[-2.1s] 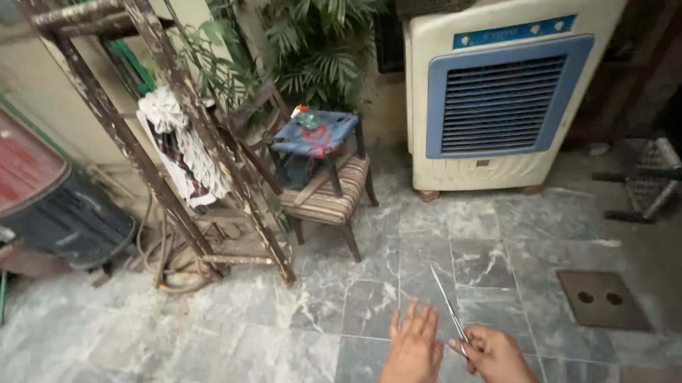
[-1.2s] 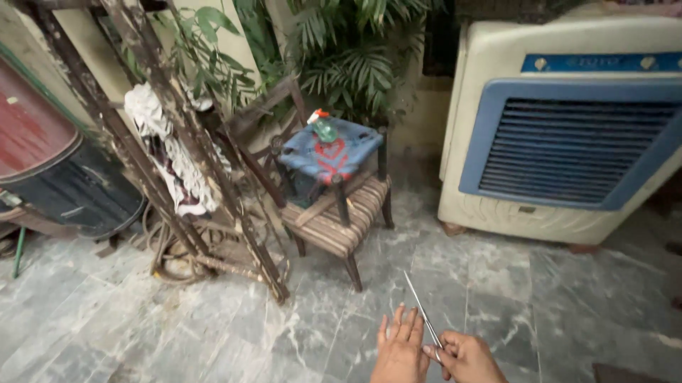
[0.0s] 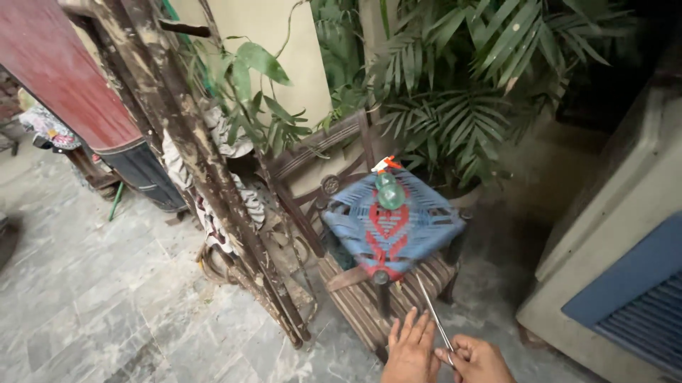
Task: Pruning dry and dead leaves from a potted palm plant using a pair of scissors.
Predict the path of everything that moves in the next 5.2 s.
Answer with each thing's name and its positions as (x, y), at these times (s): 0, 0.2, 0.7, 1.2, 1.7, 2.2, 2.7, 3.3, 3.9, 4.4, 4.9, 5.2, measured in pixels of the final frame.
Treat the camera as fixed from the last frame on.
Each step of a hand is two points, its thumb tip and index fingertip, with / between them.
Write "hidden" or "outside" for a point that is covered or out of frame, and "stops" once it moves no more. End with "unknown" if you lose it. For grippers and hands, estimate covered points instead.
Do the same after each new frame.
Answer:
metal scissors: (439, 324) (439, 304) (434, 285) (444, 229) (506, 166) (558, 112) (606, 74) (573, 17) outside outside outside outside
left hand: (437, 356)/(431, 322) (440, 338)/(433, 306) (432, 310)/(427, 279) (441, 248)/(438, 224) (438, 166)/(440, 137) (497, 19)/outside outside outside outside outside outside outside
right hand: (438, 353)/(448, 360) (441, 331)/(455, 340) (434, 309)/(446, 315) (453, 253)/(453, 259) (489, 197)/(493, 199) (545, 136)/(548, 139) (578, 124)/(579, 117) (558, 55)/(559, 55) (602, 2)/(597, 11) outside outside outside

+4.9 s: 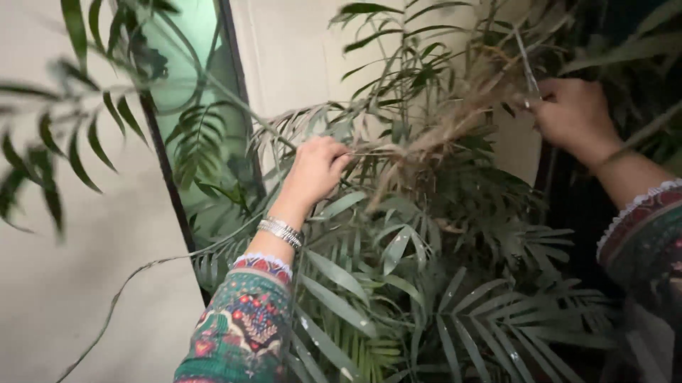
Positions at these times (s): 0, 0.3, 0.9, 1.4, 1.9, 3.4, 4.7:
metal scissors: (530, 77) (474, 138) (344, 203) (330, 207) (311, 206) (434, 159) (351, 231)
long dry brown palm frond: (437, 136) (324, 150) (258, 71) (255, 83) (255, 93) (444, 233) (125, 261)
left hand: (348, 158)/(346, 155) (299, 137)/(300, 135) (299, 132)/(304, 137) (288, 136)/(293, 145) (286, 143)/(292, 151) (373, 224)/(363, 222) (380, 108)/(382, 71)
right hand: (516, 100)/(536, 112) (468, 160)/(490, 160) (356, 239)/(390, 226) (343, 244)/(373, 229) (320, 240)/(354, 227) (430, 192)/(416, 199) (347, 250)/(362, 242)

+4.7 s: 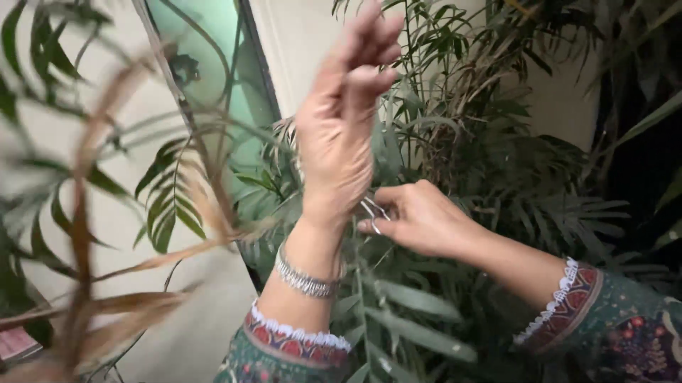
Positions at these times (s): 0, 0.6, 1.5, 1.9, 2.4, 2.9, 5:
metal scissors: (367, 205) (371, 206) (427, 97) (394, 115) (401, 116) (401, 113) (617, 341)
long dry brown palm frond: (139, 261) (106, 275) hidden hidden hidden hidden hidden
small withered grey-brown frond: (293, 129) (293, 129) (332, 99) (320, 94) (309, 89) (312, 95) hidden
left hand: (366, 77)/(372, 27) outside (317, 94)/(317, 93) (309, 76)/(309, 78) (299, 75)/(301, 81) (304, 81)/(306, 84) unknown
right hand: (363, 226)/(380, 215) (382, 241)/(404, 229) (433, 135)/(444, 139) (404, 140)/(428, 130) (418, 145)/(435, 130) (425, 153)/(445, 134) outside

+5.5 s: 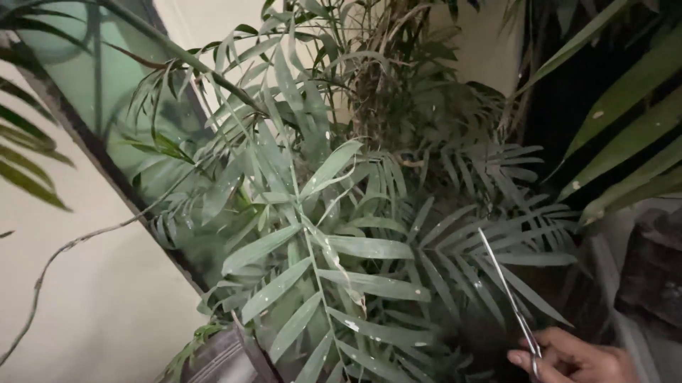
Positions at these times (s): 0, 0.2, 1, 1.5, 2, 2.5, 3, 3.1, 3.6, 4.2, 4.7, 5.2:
metal scissors: (511, 298) (541, 289) (533, 249) (618, 185) outside outside outside outside outside outside outside outside
right hand: (523, 357)/(527, 349) (545, 344)/(554, 338) (525, 301)/(533, 290) (607, 268)/(619, 240) outside outside outside outside (660, 22)/outside outside outside outside

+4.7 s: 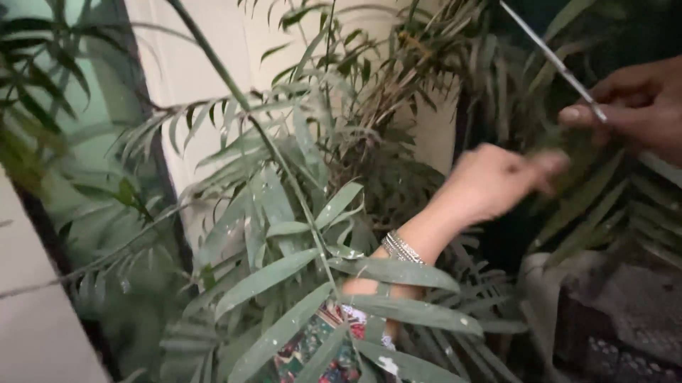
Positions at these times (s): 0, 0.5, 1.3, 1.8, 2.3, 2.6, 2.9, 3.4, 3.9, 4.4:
metal scissors: (561, 67) (525, 65) (504, 99) (487, 126) (467, 150) (463, 155) (456, 157) (451, 161) (505, 138) (512, 150)
thin dry leaf sprig: hidden hidden (422, 86) (402, 115) (405, 156) (407, 173) (411, 175) (415, 185) (517, 238) hidden
left hand: (555, 177)/(538, 187) (426, 67)/(437, 33) (413, 72)/(411, 68) (387, 122)/(397, 100) (387, 172)/(405, 160) (393, 196)/(412, 182) (394, 201)/(413, 190) (396, 203)/(417, 192) (497, 279)/(523, 274) outside/(628, 367)
right hand: (565, 114)/(578, 113) (534, 111)/(559, 118) (501, 137)/(526, 140) (516, 158)/(526, 162) (476, 170)/(504, 189) (479, 182)/(513, 191) (470, 191)/(517, 197) (468, 192)/(501, 189) (510, 172)/(544, 167) (525, 189)/(562, 179)

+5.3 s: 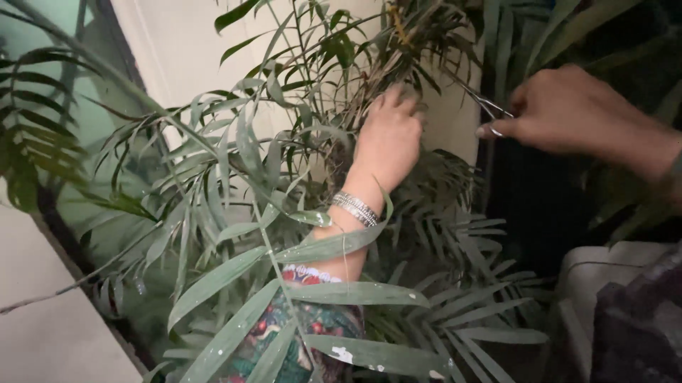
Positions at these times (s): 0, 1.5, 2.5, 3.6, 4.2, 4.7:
metal scissors: (475, 97) (365, 63) outside outside outside outside
left hand: (408, 123)/(416, 109) (249, 108)/(248, 61) (255, 114)/(265, 82) (272, 124)/(268, 99) (271, 133)/(263, 109) (266, 128)/(261, 114)
right hand: (488, 133)/(533, 131) (367, 93)/(391, 90) outside/(420, 4) outside outside (386, 27)/(419, 35)

